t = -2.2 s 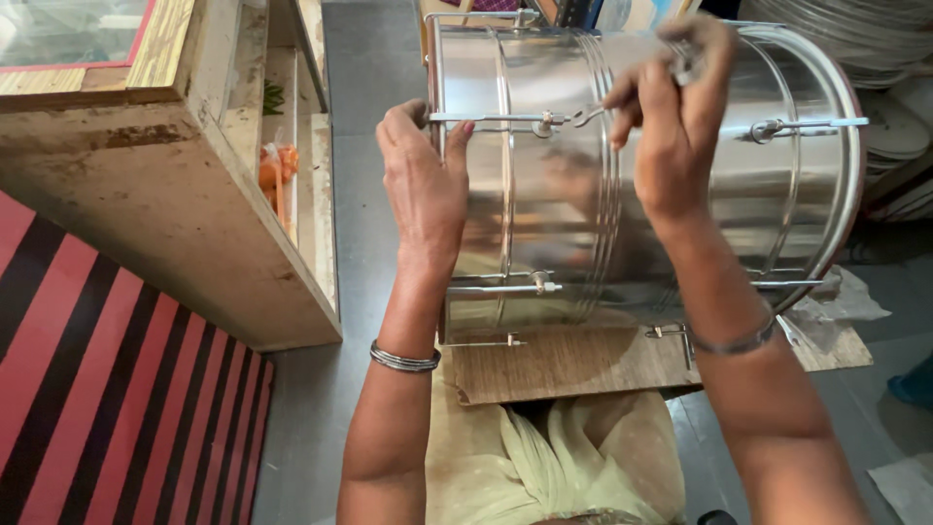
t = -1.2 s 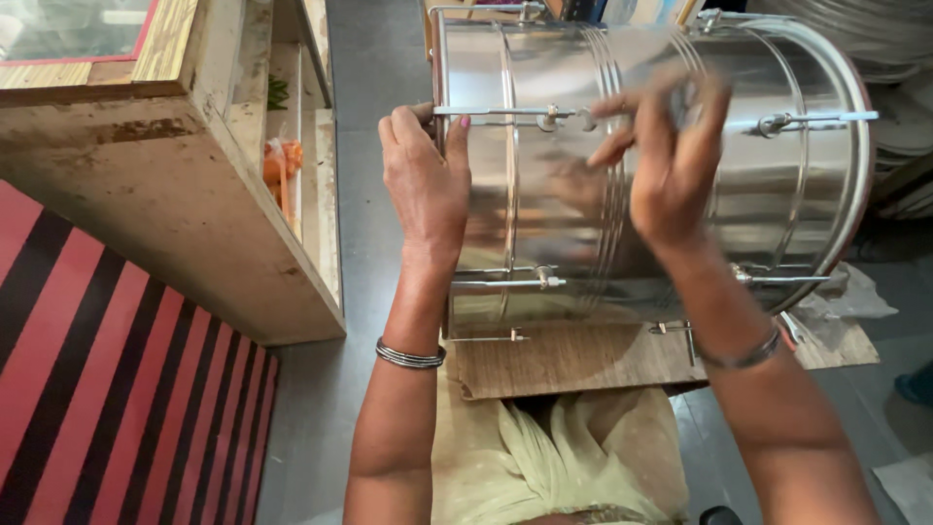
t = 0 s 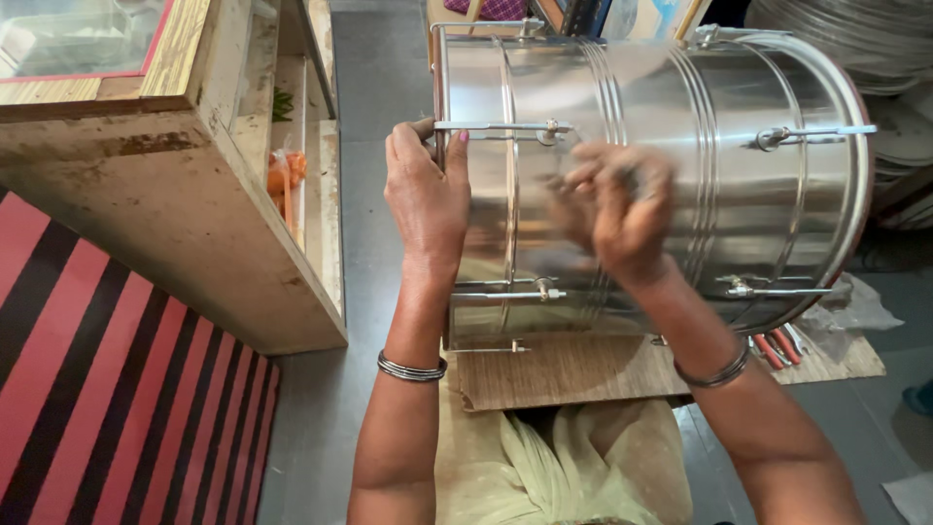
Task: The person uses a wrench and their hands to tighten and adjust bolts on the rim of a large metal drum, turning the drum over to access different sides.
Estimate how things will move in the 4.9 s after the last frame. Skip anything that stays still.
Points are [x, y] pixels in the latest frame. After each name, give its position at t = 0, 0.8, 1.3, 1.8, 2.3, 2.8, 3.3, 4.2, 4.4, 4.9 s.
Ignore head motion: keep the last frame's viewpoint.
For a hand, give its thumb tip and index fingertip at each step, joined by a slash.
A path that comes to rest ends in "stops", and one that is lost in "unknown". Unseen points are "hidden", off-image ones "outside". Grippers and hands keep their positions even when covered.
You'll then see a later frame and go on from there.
steel open-ended wrench: [601, 178] [594, 162] [626, 73] [623, 129] [617, 73] [597, 98] [642, 81] [632, 107] [614, 72] [600, 68]
right hand: [609, 161]/[617, 155] [587, 158]/[595, 148] [646, 32]/[661, 4] [631, 105]/[645, 94] [637, 21]/outside [594, 76]/[605, 53] [672, 57]/[695, 18] [656, 88]/[661, 75] [638, 15]/[632, 2] outside/[597, 41]

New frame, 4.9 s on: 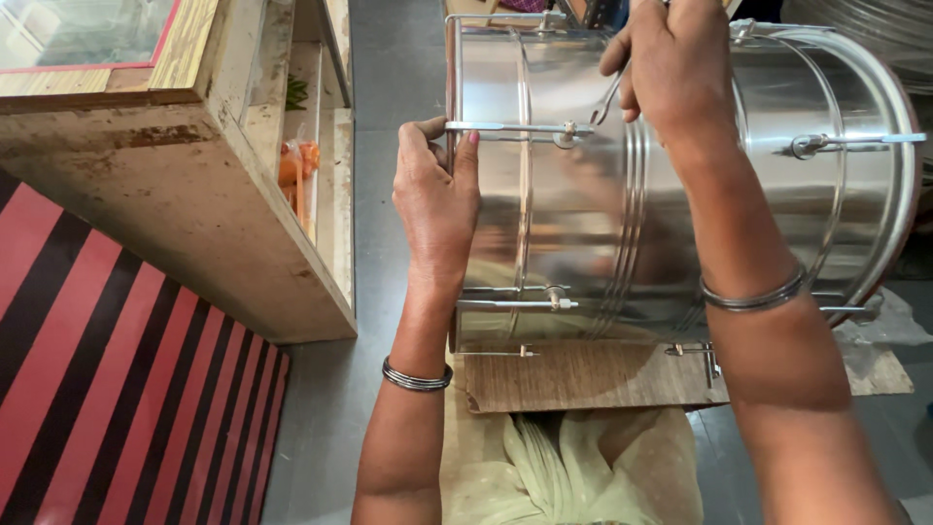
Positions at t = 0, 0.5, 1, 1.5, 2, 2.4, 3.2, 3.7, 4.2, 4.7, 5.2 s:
steel open-ended wrench: [624, 67] [610, 65] [621, 109] [579, 203] [662, 137] [645, 141] [623, 159] [649, 60] [614, 149] [647, 65] [620, 135]
left hand: [472, 133]/[443, 129] [470, 133]/[441, 129] [471, 132]/[439, 126] [474, 128]/[440, 130] [474, 148]/[435, 139] [473, 153]/[439, 147] [463, 164]/[430, 126] [465, 159]/[434, 119] stops
right hand: outside/[621, 38] [620, 1]/[614, 21] [622, 87]/[637, 64] [574, 211]/[579, 206] [671, 129]/[700, 116] [649, 143]/[674, 133] [628, 161]/[646, 150] [671, 13]/outside [607, 147]/[624, 130] [664, 33]/outside [622, 126]/[636, 108]

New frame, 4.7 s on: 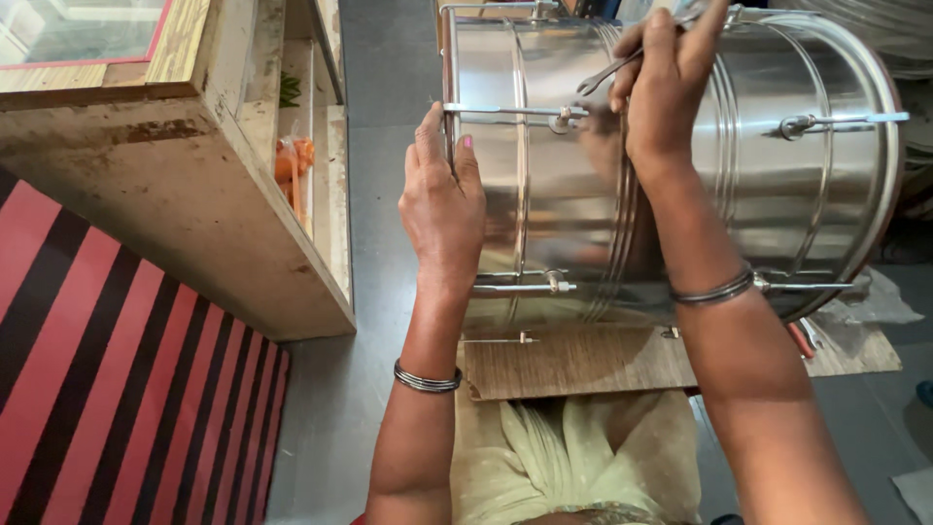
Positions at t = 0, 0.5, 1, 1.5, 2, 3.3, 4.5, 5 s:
steel open-ended wrench: [639, 52] [614, 117] [646, 52] [612, 93] [641, 53] [609, 84] [611, 59] [685, 153]
large steel drum: [665, 174] [660, 172] [667, 176] [668, 174] [668, 175] [662, 168] [664, 170] [687, 184]
right hand: [654, 21]/outside [616, 109]/[630, 90] [666, 21]/outside [614, 77]/[624, 57] [659, 20]/outside [612, 57]/[619, 40] [621, 9]/outside [714, 120]/[720, 109]

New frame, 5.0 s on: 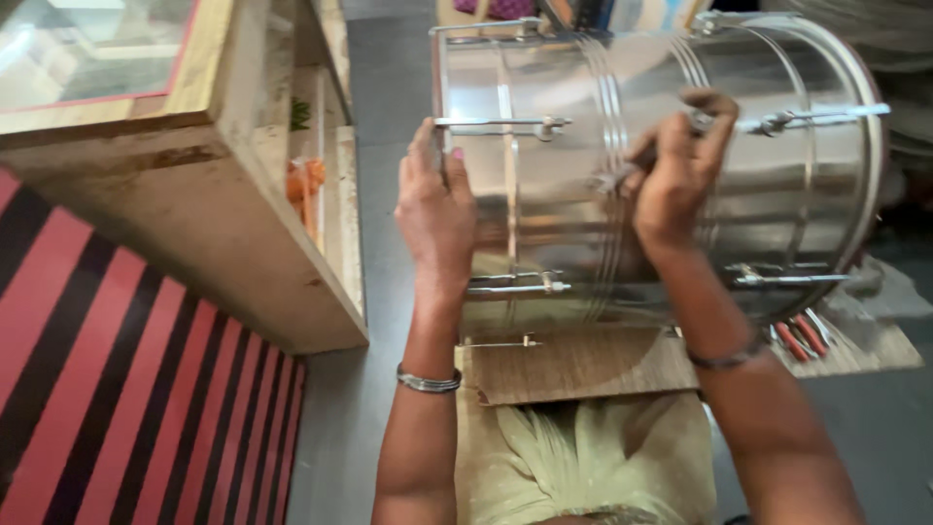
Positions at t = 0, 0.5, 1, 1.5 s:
steel open-ended wrench: [653, 150] [738, 166] [748, 179] [769, 200]
large steel drum: [653, 178] [649, 204] [651, 195] [653, 177]
left hand: [454, 151]/[425, 118] [557, 169]/[551, 126] [697, 144]/[680, 95] [720, 101]/[697, 48]
right hand: [677, 117]/[683, 107] [768, 144]/[765, 127] [771, 153]/[774, 143] [794, 177]/[801, 168]

